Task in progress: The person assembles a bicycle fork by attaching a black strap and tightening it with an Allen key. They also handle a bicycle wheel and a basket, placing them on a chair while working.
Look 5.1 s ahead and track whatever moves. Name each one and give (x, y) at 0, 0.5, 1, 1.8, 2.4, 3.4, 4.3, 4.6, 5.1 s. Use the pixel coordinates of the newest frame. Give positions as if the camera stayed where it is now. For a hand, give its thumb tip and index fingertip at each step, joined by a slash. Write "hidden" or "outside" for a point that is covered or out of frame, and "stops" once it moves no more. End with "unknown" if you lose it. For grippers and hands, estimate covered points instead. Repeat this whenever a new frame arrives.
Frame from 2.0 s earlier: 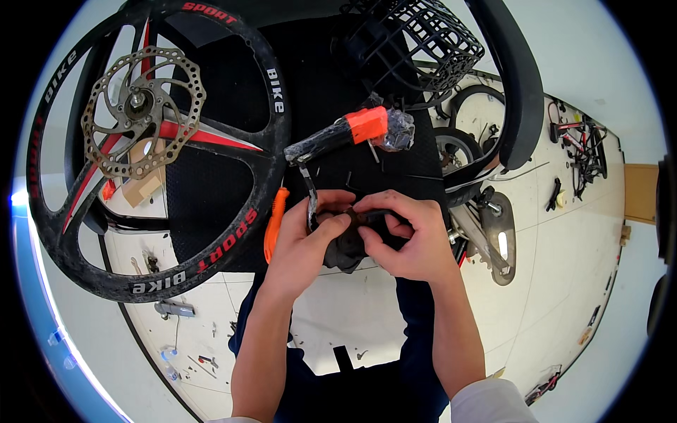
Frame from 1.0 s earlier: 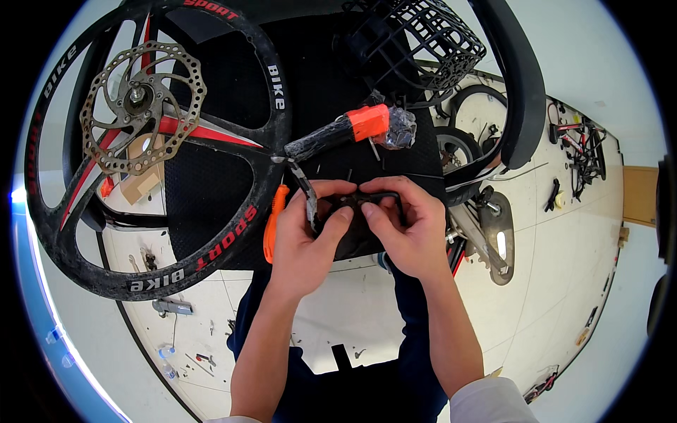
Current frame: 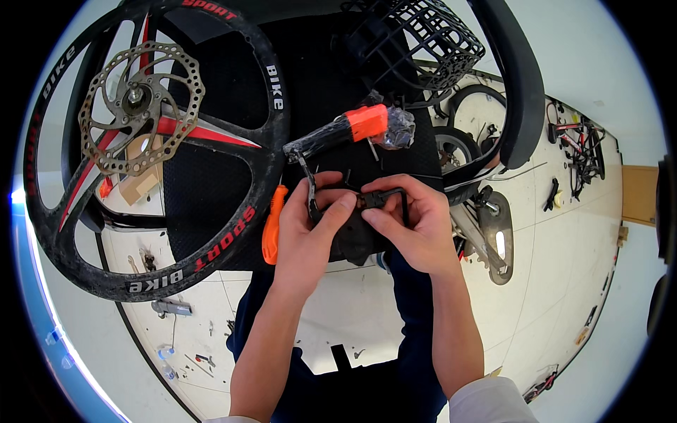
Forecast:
black brake lever and shifter unit: (347, 224) (339, 228) (339, 227) (329, 221) (323, 221) (335, 227) (337, 233) (336, 233) (323, 213)
black Allen key: (401, 194) (403, 198) (396, 196) (388, 195) (394, 225) (398, 201) (409, 201) (412, 203) (399, 190)
left hand: (349, 197)/(339, 176) (346, 196)/(336, 175) (352, 202)/(336, 176) (353, 206)/(322, 171) (356, 224)/(318, 173) (341, 205)/(333, 171) (342, 206)/(337, 176) (329, 199)/(328, 176) (325, 200)/(314, 165)
right hand: (368, 216)/(368, 189) (370, 216)/(367, 190) (371, 223)/(366, 181) (388, 199)/(385, 196) (387, 199)/(382, 210) (381, 212)/(382, 199) (374, 220)/(374, 197) (381, 213)/(384, 191) (380, 196)/(382, 181)

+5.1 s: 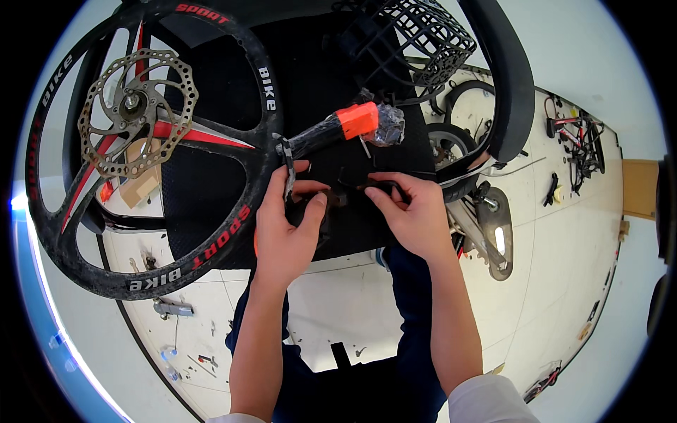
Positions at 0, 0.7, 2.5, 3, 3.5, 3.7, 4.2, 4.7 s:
black Allen key: (391, 186) (437, 181) hidden hidden (439, 331) (447, 338) (415, 339) (386, 338)
left hand: (318, 197)/(307, 163) (342, 278)/(349, 271) (317, 348)/(318, 351) (322, 346)/(323, 349) (332, 345)/(329, 349) (329, 331)/(330, 334) (326, 289)/(325, 290) (353, 325)/(349, 326)
right hand: (373, 192)/(375, 177) (414, 184)/(413, 181) unknown

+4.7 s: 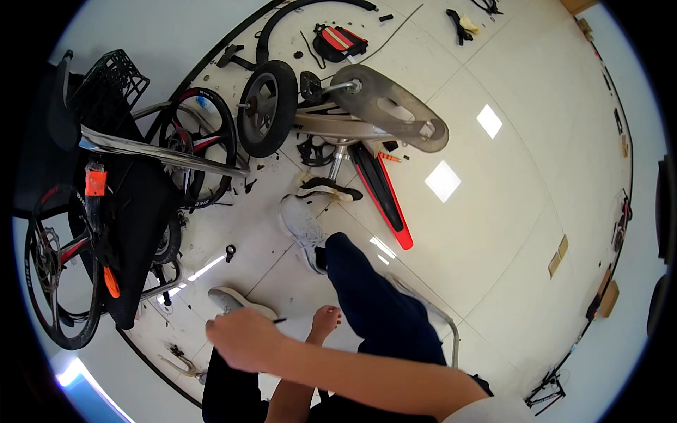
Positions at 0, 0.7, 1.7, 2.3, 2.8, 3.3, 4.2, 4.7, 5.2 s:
black Allen key: (278, 320) (330, 267) (298, 310) (471, 408) outside (545, 394) (618, 275) (633, 209) (641, 139)
black handlebar piece with curved bar end: (458, 27) (458, 27) (458, 27) (458, 27) (458, 27) (458, 27) (458, 27) outside hidden
left hand: (336, 307)/(337, 310) (269, 278)/(272, 276) (335, 337)/(329, 325) (360, 382)/(353, 369) (162, 259)/(177, 259) (206, 301)/(215, 303) (460, 58)/(444, 53) (538, 11)/(539, 10) unknown
right hand: (230, 339)/(230, 333) (318, 274)/(317, 267) (285, 312)/(280, 307) (315, 322)/(305, 319) (567, 398)/(561, 399) (559, 364)/(555, 365) (600, 302)/(593, 312) (628, 201)/(627, 207) (636, 122)/(635, 124)

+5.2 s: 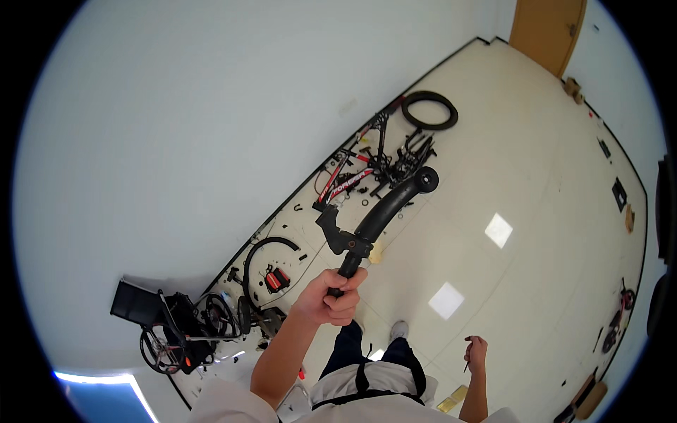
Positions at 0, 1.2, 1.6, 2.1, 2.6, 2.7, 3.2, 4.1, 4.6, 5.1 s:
black Allen key: (468, 355) outside (208, 399) (252, 364) (230, 391) (201, 383) (204, 394) (203, 404) (210, 396) (296, 419)
black handlebar piece with curved bar end: (363, 235) (201, 421) outside (156, 405) (159, 376) (168, 376) (201, 402) (199, 404) (206, 396) (236, 383)
left hand: (341, 278)/(340, 288) outside outside (173, 420)/(170, 417) (169, 389)/(168, 387) (178, 389)/(177, 387) (211, 407)/(214, 409) (206, 409)/(207, 408) (211, 401)/(216, 403) (245, 391)/(247, 393)
right hand: (471, 337)/(465, 341) (192, 408)/(199, 409) (196, 396)/(202, 395) (243, 360)/(247, 362) (225, 381)/(227, 383) (197, 378)/(200, 379) (202, 396)/(205, 396) (204, 410)/(206, 405) (209, 402)/(212, 397) (288, 415)/(301, 420)

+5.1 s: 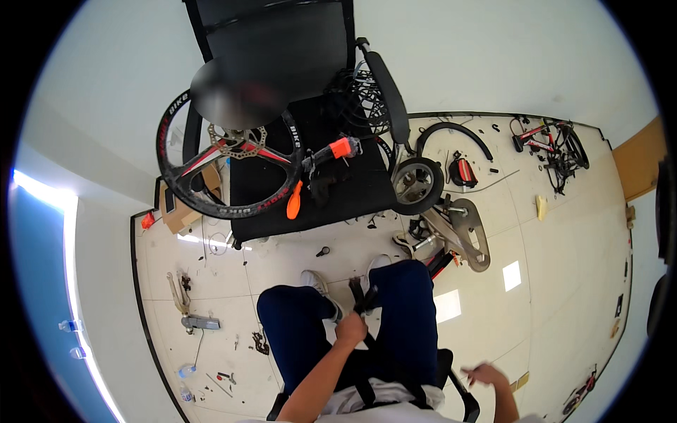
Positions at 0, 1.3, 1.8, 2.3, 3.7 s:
black Allen key: (470, 378) (447, 288) (366, 232) (343, 191) (335, 193)
black handlebar piece with curved bar end: (363, 299) (333, 263) (326, 203) (337, 186) (337, 185)
left hand: (365, 320)/(357, 324) (333, 289)/(334, 293) (326, 226)/(323, 230) (332, 201)/(335, 200) (334, 197)/(341, 202)
right hand: (461, 370)/(469, 380) (437, 292)/(441, 297) (363, 215)/(355, 223) (346, 192)/(346, 191) (331, 197)/(343, 199)

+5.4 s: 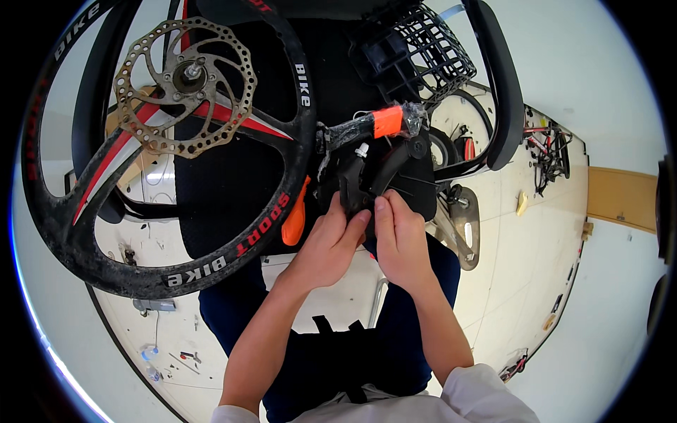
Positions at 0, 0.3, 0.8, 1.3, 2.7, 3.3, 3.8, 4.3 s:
black Allen key: (374, 201) (370, 217) (364, 204) (359, 191) hidden (364, 192) (384, 184) (401, 177)
black handlebar piece with curved bar end: (372, 185) (369, 186) (367, 184) (350, 180) (377, 184) (361, 177) (351, 178) (367, 178)
right hand: (381, 200)/(375, 215) (376, 202)/(375, 215) (366, 199)/(375, 211) (362, 200)/(381, 190) (381, 204)/(380, 214) (370, 202)/(381, 196) (360, 194)/(376, 185) (435, 176)/(419, 185)

